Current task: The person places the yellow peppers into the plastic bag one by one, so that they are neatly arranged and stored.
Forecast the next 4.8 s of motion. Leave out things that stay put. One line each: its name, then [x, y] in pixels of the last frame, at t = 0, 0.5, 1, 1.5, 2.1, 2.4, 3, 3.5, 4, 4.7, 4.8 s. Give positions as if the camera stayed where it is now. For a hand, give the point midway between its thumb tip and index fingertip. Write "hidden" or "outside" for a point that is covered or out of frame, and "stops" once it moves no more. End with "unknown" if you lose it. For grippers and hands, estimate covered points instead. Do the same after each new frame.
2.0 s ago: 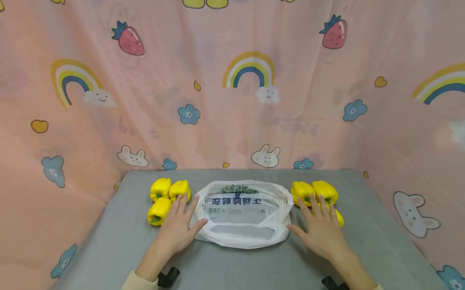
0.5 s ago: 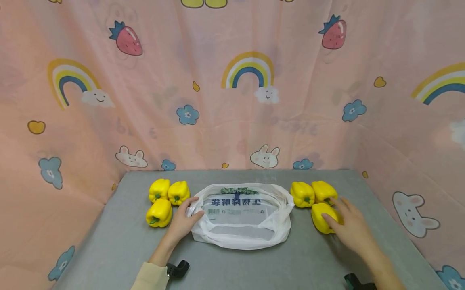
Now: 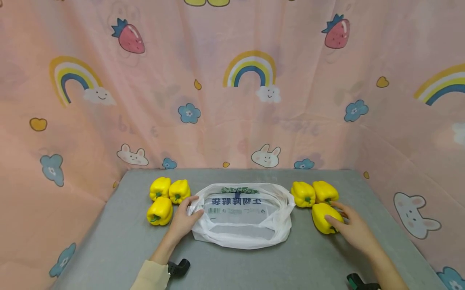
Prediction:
yellow bell pepper: [325, 218] [325, 219] [323, 214] [316, 206] [299, 197] [288, 194] [268, 193] [250, 195] [235, 196] [221, 201] [221, 200]
right hand: [331, 207] [328, 208] [327, 203] [320, 196] [304, 189] [293, 186] [273, 185] [254, 188] [240, 188] [226, 191] [225, 191]

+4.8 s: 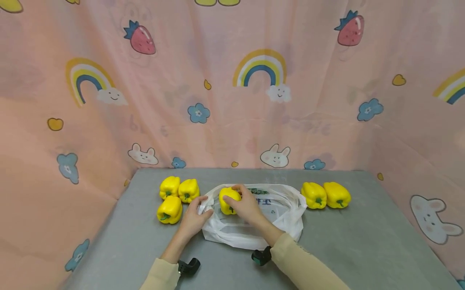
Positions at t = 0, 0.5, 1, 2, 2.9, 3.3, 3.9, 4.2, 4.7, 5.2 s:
right hand: [235, 191] [233, 190] [233, 190] [249, 189] [290, 174] [310, 170] [335, 173] [343, 177] [342, 184] [338, 188]

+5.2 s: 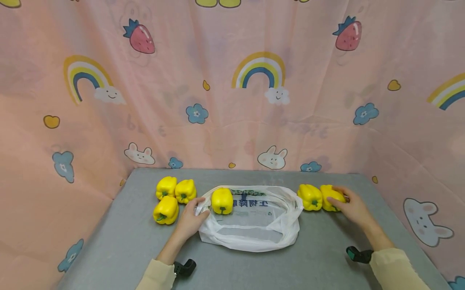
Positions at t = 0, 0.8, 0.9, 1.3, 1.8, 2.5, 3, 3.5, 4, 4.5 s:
yellow bell pepper: [333, 198] [337, 196] [338, 194] [338, 188] [329, 182] [307, 181] [288, 184] [273, 187] [261, 190] [252, 197]
right hand: [334, 190] [341, 189] [342, 188] [343, 182] [335, 177] [312, 176] [293, 181] [278, 182] [265, 185] [255, 191]

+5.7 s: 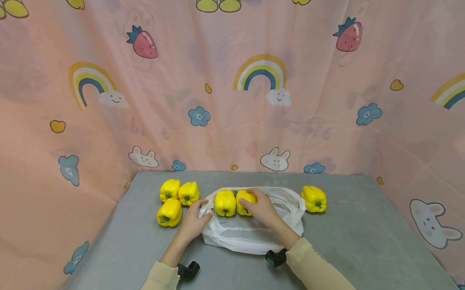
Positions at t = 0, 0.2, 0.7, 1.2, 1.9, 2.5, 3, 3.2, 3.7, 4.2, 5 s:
yellow bell pepper: [314, 199] [314, 199] [314, 199] [314, 199] [314, 199] [314, 199] [314, 199] [313, 199] [313, 199] [315, 195] [313, 186]
right hand: [249, 194] [251, 193] [260, 194] [274, 192] [300, 184] [320, 181] [320, 187] [319, 189] [318, 191] [321, 187] [322, 178]

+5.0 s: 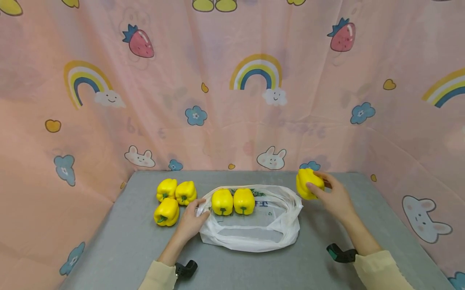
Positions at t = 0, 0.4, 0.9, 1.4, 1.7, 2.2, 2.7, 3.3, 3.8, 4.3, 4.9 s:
yellow bell pepper: [309, 184] [299, 183] [283, 188] [270, 195] [267, 198] [266, 201] stops
right hand: [317, 176] [308, 176] [290, 182] [276, 188] [273, 192] [271, 193] [272, 193] [288, 191] [298, 195] [292, 202] [291, 204]

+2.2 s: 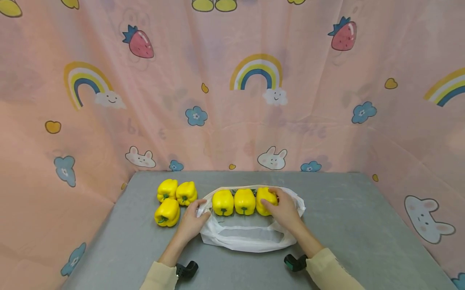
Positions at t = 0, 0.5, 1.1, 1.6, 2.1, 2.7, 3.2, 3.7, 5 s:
left hand: [215, 205] [215, 205] [215, 205] [215, 205] [216, 205] [215, 205] [211, 204] [193, 198] [180, 205]
right hand: [272, 193] [272, 193] [289, 191] [299, 196] [293, 202] stops

